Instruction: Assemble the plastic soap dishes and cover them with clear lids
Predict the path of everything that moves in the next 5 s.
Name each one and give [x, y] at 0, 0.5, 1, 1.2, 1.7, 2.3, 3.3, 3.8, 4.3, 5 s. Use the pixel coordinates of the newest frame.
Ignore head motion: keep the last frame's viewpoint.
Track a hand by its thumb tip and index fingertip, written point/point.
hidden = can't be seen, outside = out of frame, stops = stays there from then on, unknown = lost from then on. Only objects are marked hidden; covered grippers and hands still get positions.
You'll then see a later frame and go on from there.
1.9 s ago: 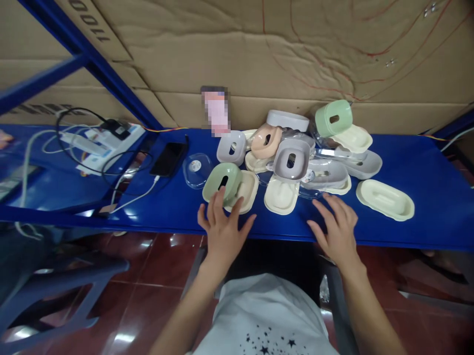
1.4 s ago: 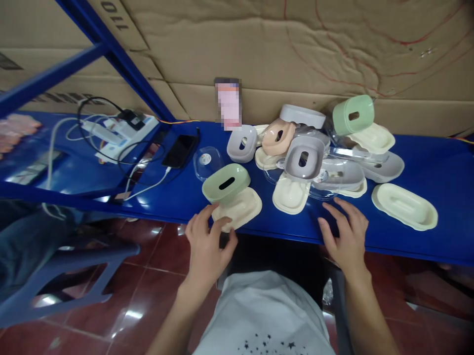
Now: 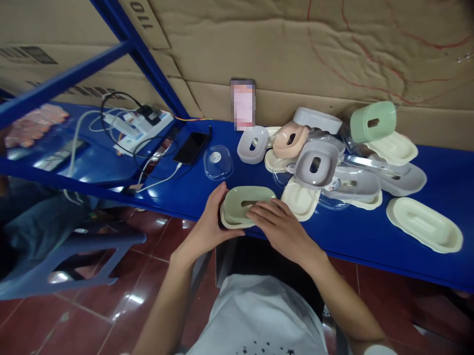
green slotted soap dish insert: [248, 204] [250, 206] [249, 208] [249, 210] [248, 212] [250, 208] [257, 208] [202, 183] stops
clear lid with sticker: [218, 163] [218, 163] [213, 172] [207, 186] [248, 205] [250, 205] [257, 207] [201, 180] stops
cream soap dish base: [301, 198] [301, 198] [301, 198] [301, 198] [301, 198] [301, 198] [301, 198] [295, 204] [276, 213] [261, 211]
grey slotted soap dish insert: [316, 164] [316, 164] [316, 164] [316, 164] [316, 164] [316, 164] [316, 164] [316, 164] [316, 164] [312, 194]
left hand: [245, 232]/[226, 184] [245, 235]/[241, 189] [226, 190]/[215, 179] [218, 194]/[199, 184] [246, 226]/[247, 199] [247, 224]/[252, 198] [254, 225]/[261, 202] [229, 209]/[236, 188] [267, 228]/[268, 225] [258, 228]/[257, 202]
right hand: [261, 223]/[243, 216] [260, 226]/[245, 219] [253, 229]/[246, 221] [255, 229]/[245, 223] [257, 229]/[256, 198] [258, 223]/[254, 202] [266, 228]/[265, 206] [282, 225]/[268, 218] [313, 239]/[299, 235] [330, 221]/[327, 216]

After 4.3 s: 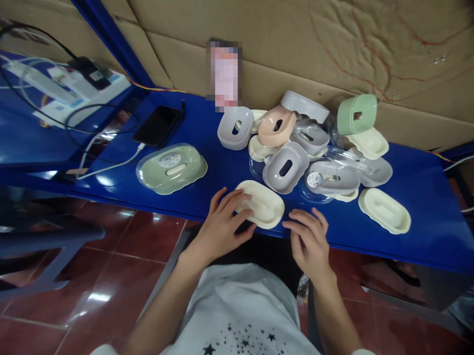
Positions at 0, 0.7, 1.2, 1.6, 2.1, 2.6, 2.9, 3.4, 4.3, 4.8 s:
cream soap dish base: [259, 204] [244, 203] [244, 206] [245, 211] [245, 214] hidden hidden hidden hidden hidden
grey slotted soap dish insert: [286, 168] [295, 185] [272, 191] [256, 190] [248, 197] [250, 203] [242, 209] [211, 204] [228, 206] [230, 207]
clear lid with sticker: [261, 163] [261, 163] [261, 163] [261, 163] [261, 163] [261, 163] [261, 163] [248, 176] [225, 203] [226, 204]
left hand: [250, 220]/[252, 216] [241, 220]/[240, 193] [241, 223]/[241, 189] [239, 222]/[238, 195] [238, 222]/[231, 203] [239, 222]/[237, 204] [234, 227]/[231, 213] [208, 225]/[199, 212] [228, 224]/[214, 185] [230, 224]/[218, 186]
right hand: [296, 229]/[283, 226] [314, 212]/[311, 207] [292, 215]/[303, 189] [269, 215]/[287, 183] [264, 222]/[277, 190] [263, 226]/[256, 212] [269, 221]/[257, 203] [254, 193]/[252, 170] [251, 222]/[230, 209] [254, 221]/[232, 212]

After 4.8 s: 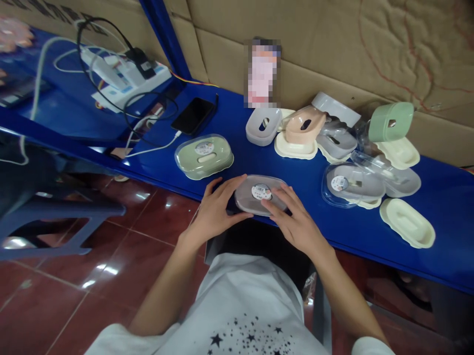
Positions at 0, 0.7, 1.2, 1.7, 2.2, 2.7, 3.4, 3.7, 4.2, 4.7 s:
grey slotted soap dish insert: [260, 197] [260, 194] [261, 173] [253, 169] stops
clear lid with sticker: [260, 193] [261, 190] [262, 170] [253, 166] stops
grey slotted soap dish insert: [358, 183] [358, 183] [358, 183] [359, 189] [356, 196] [357, 203] [358, 209] [355, 213] [325, 219] [295, 216]
cream soap dish base: [367, 202] [367, 202] [367, 202] [362, 205] [358, 208] [354, 210] [337, 216] [335, 215] [321, 232] hidden
clear lid with sticker: [341, 185] [341, 185] [323, 188] [302, 184] [297, 179] [297, 179] [297, 179] [297, 179] [297, 179] [309, 176]
left hand: [253, 214]/[247, 177] [251, 208]/[246, 174] [277, 213]/[297, 198] [290, 213]/[305, 201] [316, 233]/[331, 223] [311, 231]/[322, 222] [319, 231]/[330, 224] [315, 229]/[328, 224] [300, 233]/[310, 229] [277, 230]/[282, 228]
right hand: [277, 215]/[263, 201] [278, 216]/[268, 197] [329, 217]/[329, 198] [357, 205]/[351, 193] [351, 214]/[350, 200] [342, 219]/[341, 205] [344, 227]/[345, 210] [339, 231]/[339, 212] [326, 242]/[319, 225] [300, 186]/[308, 181]

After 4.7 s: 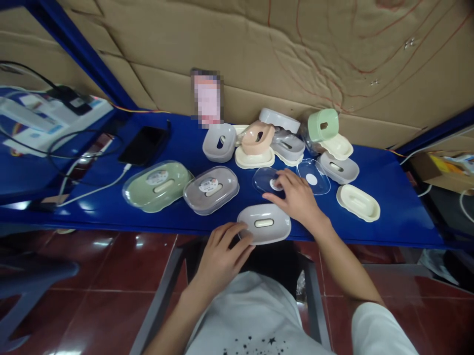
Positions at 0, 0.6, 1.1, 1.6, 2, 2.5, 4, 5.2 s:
cream soap dish base: [358, 203] [358, 203] [358, 203] [358, 203] [358, 203] [358, 203] [324, 199] hidden
grey slotted soap dish insert: [264, 223] [258, 215] [259, 218] [259, 212] [255, 197] [237, 188] stops
clear lid with sticker: [271, 181] [265, 203] [261, 217] [261, 211] [257, 195] [239, 184] stops
clear lid with sticker: [313, 177] [313, 177] [313, 177] [314, 174] [308, 188] [314, 211] [288, 182] [322, 203]
grey slotted soap dish insert: [338, 167] [338, 167] [338, 167] [338, 167] [338, 167] [338, 167] [330, 194] [318, 205]
left hand: [249, 242]/[253, 238] [246, 232]/[240, 210] [248, 234]/[245, 207] [248, 229]/[241, 205] [250, 214]/[237, 191] [289, 241]/[302, 229] [292, 223]/[292, 205] [307, 220]/[321, 211]
right hand: [263, 193]/[271, 186] [277, 222]/[271, 202] [275, 238]/[261, 228] [303, 196]/[310, 176] [317, 208]/[311, 202] [337, 198]/[327, 191] [327, 215]/[325, 204] [326, 224]/[333, 206]

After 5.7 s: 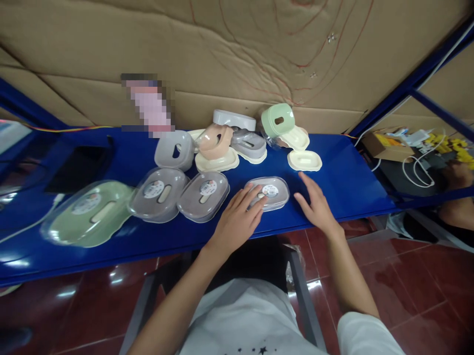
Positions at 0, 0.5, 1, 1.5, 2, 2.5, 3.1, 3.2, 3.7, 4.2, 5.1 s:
clear lid with sticker: [267, 192] [247, 175] [250, 169] [245, 170] stops
grey slotted soap dish insert: [266, 195] [246, 178] [249, 172] [244, 173] stops
green slotted soap dish insert: [278, 120] [278, 120] [281, 123] [317, 132] [292, 138] [296, 135] [310, 145] [308, 146] [301, 147] [299, 148] [272, 192]
cream soap dish base: [295, 137] [295, 137] [295, 137] [295, 137] [295, 137] [279, 134] [290, 146] [289, 147] [284, 149] [285, 153] hidden
clear lid with sticker: hidden hidden hidden hidden hidden hidden [280, 131] [280, 131] [280, 131] [280, 131] [303, 151]
left hand: [260, 210]/[267, 199] [245, 191]/[249, 179] [258, 188]/[266, 179] [253, 188]/[258, 184] [271, 218]/[274, 215] [271, 209]/[272, 210] [270, 209]/[275, 207] [270, 209]/[275, 208] [271, 214]/[274, 212] [270, 212]/[275, 210] [271, 210]/[267, 201]
right hand: [295, 197]/[299, 173] [284, 147]/[289, 133] [285, 148]/[290, 130] [304, 143]/[307, 137] [282, 151]/[289, 140] [291, 149]/[293, 135] [311, 160]/[311, 148] [309, 161]/[310, 151] [300, 163]/[300, 152] [302, 161]/[299, 152] [298, 147]/[298, 146]

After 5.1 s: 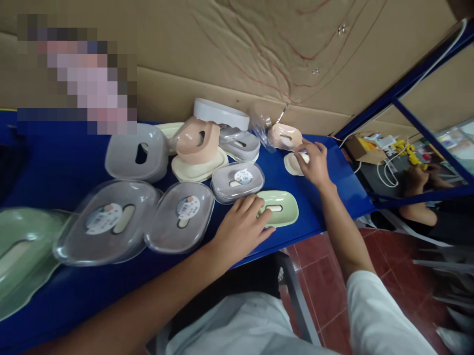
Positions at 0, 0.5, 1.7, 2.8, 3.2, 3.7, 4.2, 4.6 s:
green slotted soap dish insert: [275, 208] [280, 211] [274, 209] [300, 192] stops
clear lid with sticker: [304, 158] [287, 207] [275, 207] [301, 189] stops
cream soap dish base: [297, 165] [297, 165] [303, 167] [238, 235] [242, 238] [241, 247] hidden hidden
peach slotted soap dish insert: [285, 137] [285, 137] [285, 137] [291, 136] [297, 129] [255, 223] [244, 225] [245, 228]
cream soap dish base: hidden hidden hidden hidden [294, 150] [304, 161] stops
left hand: [271, 224]/[267, 216] [272, 233]/[275, 197] [269, 223]/[269, 200] [225, 260]/[235, 249] [231, 256]/[238, 247] [236, 253]/[233, 227] [235, 252]/[236, 234] [235, 254]/[235, 241]
right hand: [297, 152]/[295, 150] [307, 191]/[295, 185] [305, 186]/[307, 170] [280, 154]/[270, 148] [300, 141]/[300, 139] [260, 245]/[243, 237] [267, 233]/[249, 222] [287, 152]/[281, 141]

